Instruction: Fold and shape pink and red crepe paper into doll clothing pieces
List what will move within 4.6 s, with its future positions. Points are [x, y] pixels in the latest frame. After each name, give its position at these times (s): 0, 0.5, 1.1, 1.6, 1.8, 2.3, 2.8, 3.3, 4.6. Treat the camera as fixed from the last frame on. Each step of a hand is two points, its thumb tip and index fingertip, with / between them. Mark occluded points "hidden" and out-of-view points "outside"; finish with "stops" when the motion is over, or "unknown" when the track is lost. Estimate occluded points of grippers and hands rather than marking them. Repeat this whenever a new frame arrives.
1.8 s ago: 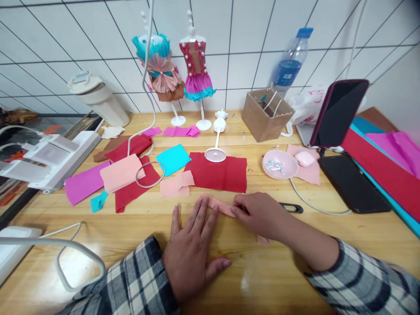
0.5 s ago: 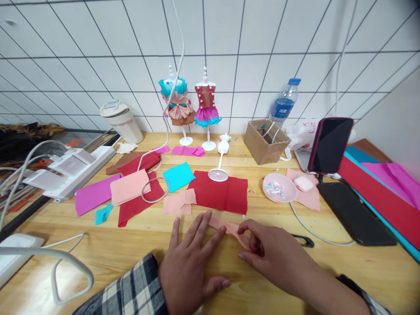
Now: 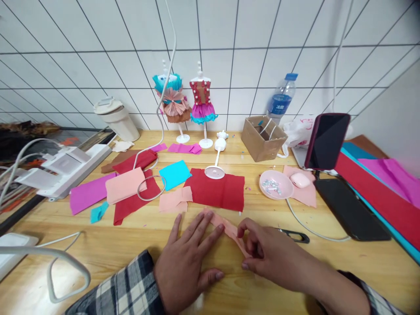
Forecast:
light pink crepe paper strip: [232, 232] [232, 233] [231, 232] [233, 235] [233, 234] [235, 237] [237, 239] [239, 238] [234, 232]
left hand: [225, 274]/[224, 227] [222, 274]/[220, 224] [222, 279]/[222, 227] [219, 270]/[223, 226] [219, 266]/[225, 227] [221, 265]/[229, 231] [223, 268]/[233, 233] [224, 270]/[237, 239] [227, 274]/[231, 233]
right hand: [250, 264]/[241, 242] [251, 259]/[250, 251] [255, 255]/[248, 241] [260, 259]/[249, 244] [255, 254]/[249, 239] [264, 261]/[250, 246] [272, 266]/[250, 246] [272, 266]/[253, 242] [256, 237]/[260, 234]

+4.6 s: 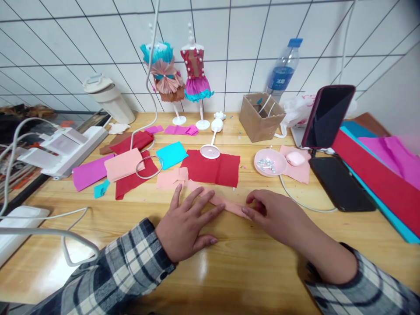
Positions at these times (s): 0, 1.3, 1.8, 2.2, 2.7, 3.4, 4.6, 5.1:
light pink crepe paper strip: [226, 205] [231, 208] [230, 213] [229, 211] [227, 204] [236, 205] [237, 211] [234, 212]
left hand: [218, 238]/[223, 205] [222, 213]/[217, 216] [224, 230]/[221, 214] [221, 226]/[214, 224] [228, 216]/[227, 206] [240, 227]/[236, 203] [238, 227]/[228, 230] [232, 228]/[222, 231]
right hand: [247, 208]/[250, 206] [237, 217]/[238, 185] [242, 215]/[235, 194] [251, 200]/[248, 178] [237, 211]/[235, 204] [241, 208]/[240, 208] [245, 208]/[244, 211] [253, 202]/[252, 201]

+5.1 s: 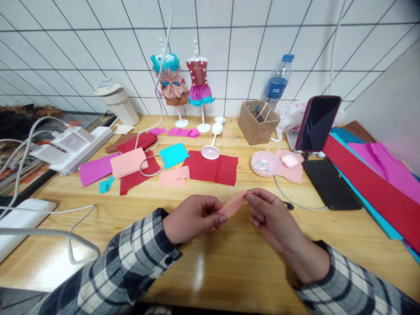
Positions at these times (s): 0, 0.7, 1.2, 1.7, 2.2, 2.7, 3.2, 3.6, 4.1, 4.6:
light pink crepe paper strip: [232, 206] [229, 209] [220, 207] [217, 206] [221, 207] [221, 201] [220, 201] [221, 204] [219, 207] [223, 206]
left hand: [229, 220]/[220, 223] [224, 222]/[220, 224] [205, 213]/[207, 211] [206, 212]/[203, 216] [210, 214]/[208, 220] [209, 207]/[203, 216] [211, 206]/[203, 216] [213, 211]/[212, 215] stops
right hand: [248, 195]/[248, 196] [240, 201]/[239, 183] [241, 204]/[237, 195] [233, 203]/[228, 204] [233, 206]/[230, 192] [237, 199]/[236, 194] [241, 197]/[237, 198] [236, 204]/[226, 192] [233, 207]/[227, 207] [236, 197]/[237, 190]

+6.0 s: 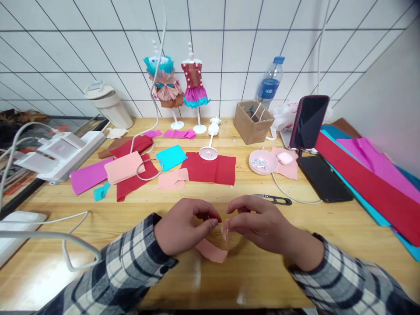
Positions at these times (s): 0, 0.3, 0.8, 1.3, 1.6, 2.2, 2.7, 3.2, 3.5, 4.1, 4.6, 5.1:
light pink crepe paper strip: [213, 252] [214, 253] [215, 258] [231, 249] [230, 247] [231, 244] [231, 233] [232, 233] [231, 231] [228, 235] stops
left hand: [221, 224]/[222, 225] [227, 230]/[220, 232] [225, 226]/[221, 231] [225, 221]/[222, 228] [226, 222]/[223, 228] [225, 218]/[223, 222] stops
right hand: [233, 226]/[227, 229] [232, 227]/[225, 232] [231, 235]/[225, 226] [229, 217]/[229, 201] [228, 218]/[226, 203] [228, 218]/[224, 216] [229, 217]/[225, 218] [228, 215]/[224, 216] [229, 217]/[225, 217] [225, 215]/[224, 219] [224, 218]/[228, 221] [225, 217]/[224, 219]

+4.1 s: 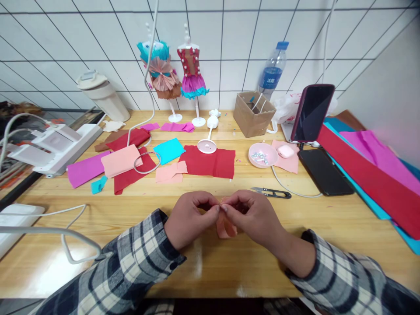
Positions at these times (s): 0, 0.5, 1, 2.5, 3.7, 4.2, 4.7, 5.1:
light pink crepe paper strip: [225, 227] [227, 228] [226, 228] [195, 180] [248, 208] [196, 203] [198, 207] [213, 204]
left hand: [220, 208]/[219, 217] [220, 211]/[220, 218] [220, 210]/[219, 219] [184, 176]/[196, 173] [177, 172]/[175, 166] [183, 197]/[191, 175] [192, 201]/[195, 185] [191, 197]/[193, 190]
right hand: [222, 208]/[221, 212] [221, 211]/[225, 214] [222, 210]/[221, 212] [231, 205]/[236, 207] [233, 181]/[236, 184] [200, 192]/[201, 194] [200, 205]/[208, 167] [209, 206]/[202, 179]

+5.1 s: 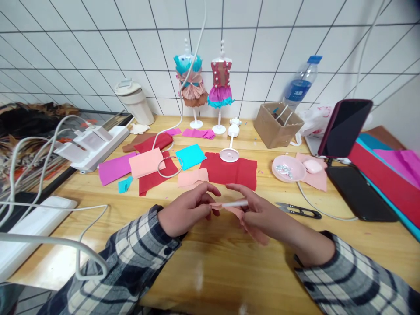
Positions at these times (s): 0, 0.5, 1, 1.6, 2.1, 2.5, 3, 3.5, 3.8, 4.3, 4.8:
light pink crepe paper strip: [240, 215] [232, 220] [238, 222] [234, 218] [230, 217] [229, 218] [227, 217] [227, 226] [224, 227] [239, 240] [245, 238]
left hand: [219, 206]/[219, 199] [213, 214]/[222, 212] [222, 215]/[225, 212] [223, 216]/[223, 216] [222, 211]/[220, 214] [225, 211]/[219, 213] [222, 212]/[220, 212] [215, 214]/[212, 216] [210, 214]/[210, 217] [211, 219]/[214, 220] [210, 215]/[221, 212]
right hand: [236, 218]/[226, 188] [231, 222]/[223, 202] [235, 220]/[225, 202] [242, 217]/[230, 201] [237, 227]/[233, 220] [230, 218]/[241, 228] [229, 215]/[238, 222] [229, 238]/[236, 228] [230, 233]/[230, 210] [239, 228]/[229, 209] [245, 228]/[240, 216]

